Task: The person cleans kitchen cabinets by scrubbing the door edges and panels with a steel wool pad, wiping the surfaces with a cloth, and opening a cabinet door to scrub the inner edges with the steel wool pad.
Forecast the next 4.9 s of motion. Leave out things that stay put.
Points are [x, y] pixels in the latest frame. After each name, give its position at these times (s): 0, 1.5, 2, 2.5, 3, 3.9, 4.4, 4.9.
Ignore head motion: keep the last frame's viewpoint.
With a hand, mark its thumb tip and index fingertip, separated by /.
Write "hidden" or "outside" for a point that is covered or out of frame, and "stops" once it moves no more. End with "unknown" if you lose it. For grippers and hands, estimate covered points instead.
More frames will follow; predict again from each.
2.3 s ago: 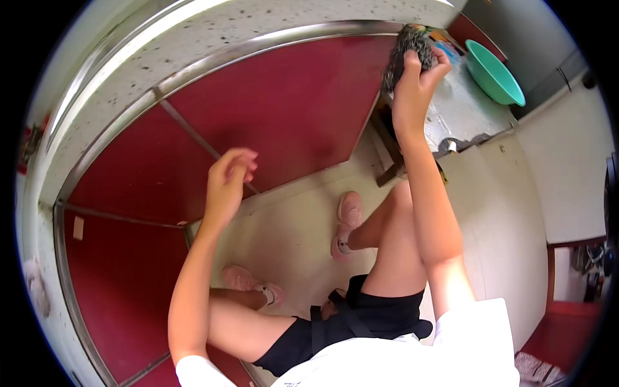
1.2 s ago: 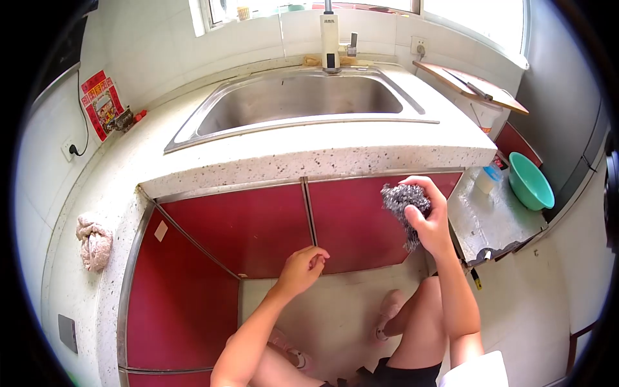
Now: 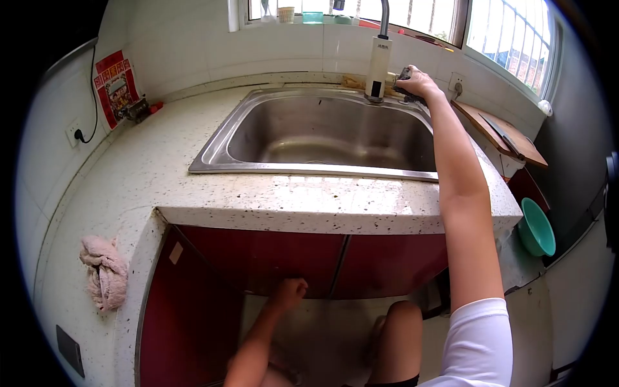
steel wool pad: [407, 93] [455, 234] [458, 235] [455, 233] [490, 235] [433, 235] [407, 235] [421, 237]
left hand: [304, 288]/[305, 286] [371, 340]/[371, 333] [380, 303]/[393, 285] [381, 271]/[389, 246] [378, 271]/[391, 247] [372, 278]/[376, 252] [369, 275]/[375, 251] [364, 279]/[373, 256]
right hand: [394, 83]/[410, 65] [450, 234]/[462, 231] [453, 232]/[463, 232] [450, 232]/[461, 230] [488, 229]/[491, 232] [428, 235]/[436, 229] [404, 235]/[413, 228] [417, 232]/[429, 229]

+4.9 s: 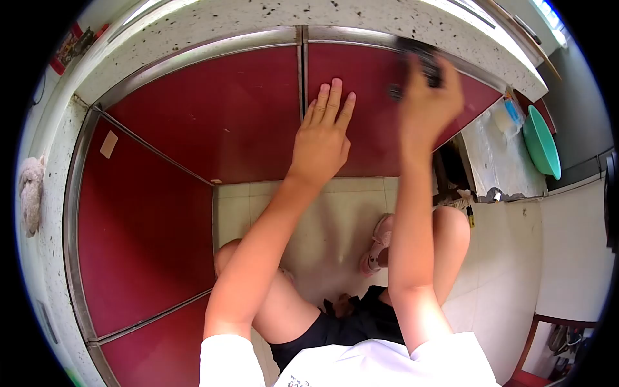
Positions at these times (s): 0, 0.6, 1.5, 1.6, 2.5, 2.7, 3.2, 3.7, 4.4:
steel wool pad: [420, 64] [402, 62] [383, 50] [330, 43] [315, 45] [378, 49] [428, 64] [410, 58] [384, 51]
right hand: [413, 54]/[430, 54] [398, 56]/[412, 51] [379, 51]/[391, 43] [337, 50]/[348, 39] [335, 52]/[330, 31] [384, 61]/[386, 44] [433, 72]/[437, 60] [417, 67]/[420, 54] [396, 66]/[398, 49]

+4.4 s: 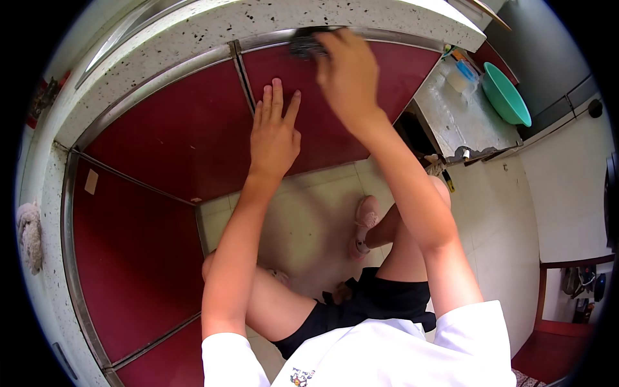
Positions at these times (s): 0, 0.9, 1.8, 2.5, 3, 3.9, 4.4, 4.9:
steel wool pad: [309, 44] [308, 45] [357, 49] [383, 45] [413, 47] [348, 43] [326, 42] [289, 47]
left hand: [289, 127]/[297, 92] [301, 126]/[300, 96] [283, 129]/[292, 106] [290, 126]/[294, 109] [294, 125]/[296, 109] [296, 127]/[294, 111] [296, 123]/[291, 105] [301, 123]/[295, 97]
right hand: [322, 53]/[320, 38] [293, 44]/[309, 37] [353, 37]/[360, 44] [380, 29]/[386, 36] [402, 39]/[415, 41] [328, 31]/[345, 33] [307, 38]/[325, 35] [275, 36]/[293, 36]

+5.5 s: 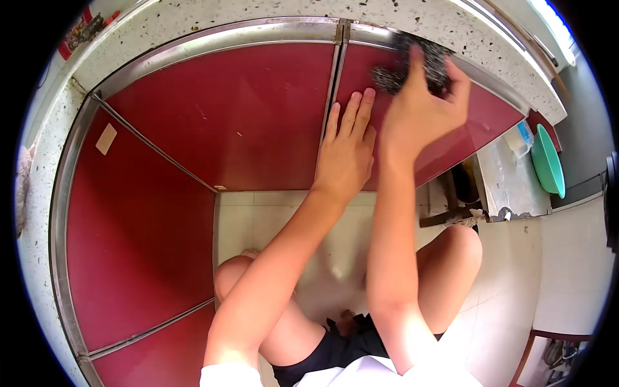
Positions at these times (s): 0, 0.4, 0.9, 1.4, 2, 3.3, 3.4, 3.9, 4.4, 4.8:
steel wool pad: [424, 66] [445, 73] [437, 66] [387, 50] [431, 65] [361, 54] [392, 58] [360, 64] [345, 61] [365, 53]
left hand: [367, 149]/[367, 133] [370, 149]/[369, 138] [365, 150]/[370, 129] [382, 152]/[382, 125] [366, 147]/[368, 135] [374, 145]/[371, 119] [377, 148]/[377, 115] [362, 145]/[363, 120] [361, 146]/[362, 127] [361, 146]/[368, 117]
right hand: [416, 48]/[434, 57] [436, 64]/[450, 63] [431, 54]/[448, 56] [404, 50]/[420, 44] [422, 50]/[435, 51] [369, 30]/[382, 38] [397, 40]/[405, 48] [371, 23]/[382, 40] [339, 22]/[365, 40] [366, 31]/[381, 35]

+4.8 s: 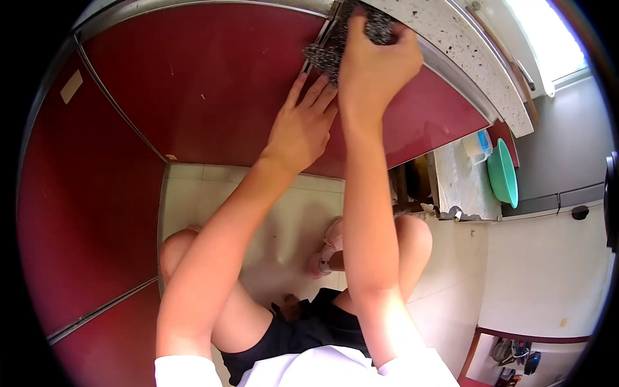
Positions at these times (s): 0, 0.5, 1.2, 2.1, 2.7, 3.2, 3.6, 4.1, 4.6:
steel wool pad: [356, 33] [348, 27] [443, 95] [343, 21] [338, 19] [357, 28] [347, 24] stops
left hand: [326, 124]/[338, 97] [331, 128]/[339, 102] [325, 124]/[333, 114] [355, 128]/[356, 99] [347, 126]/[345, 99] [344, 116]/[355, 86] [348, 123]/[346, 85] [335, 118]/[342, 82] [350, 123]/[349, 79]
right hand: [365, 13]/[376, 21] [347, 7]/[365, 13] [439, 85]/[456, 87] [337, 42]/[348, 18] [321, 9]/[348, 13] [345, 16]/[373, 22] [334, 13]/[359, 18] [338, 24]/[358, 12] [344, 27]/[356, 9]

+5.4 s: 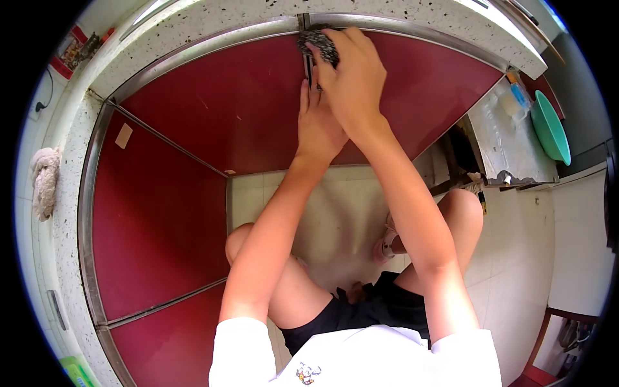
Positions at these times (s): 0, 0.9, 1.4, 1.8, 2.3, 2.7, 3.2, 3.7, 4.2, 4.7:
steel wool pad: [319, 46] [412, 45] [312, 35] [355, 99] [330, 104] [316, 111] [296, 131] [283, 131] [295, 135] [295, 137]
left hand: [354, 107]/[345, 78] [339, 110]/[344, 74] [349, 110]/[340, 80] [337, 122]/[337, 98] [303, 338]/[263, 330] [249, 307]/[244, 336] [219, 383]/outside outside outside outside
right hand: [314, 46]/[324, 35] [400, 29]/[418, 39] [300, 30]/[324, 26] [338, 77]/[336, 77] [332, 66]/[308, 72] [312, 78]/[293, 83] [288, 97]/[271, 107] [275, 91]/[260, 114] [288, 96]/[270, 114] [286, 102]/[274, 121]

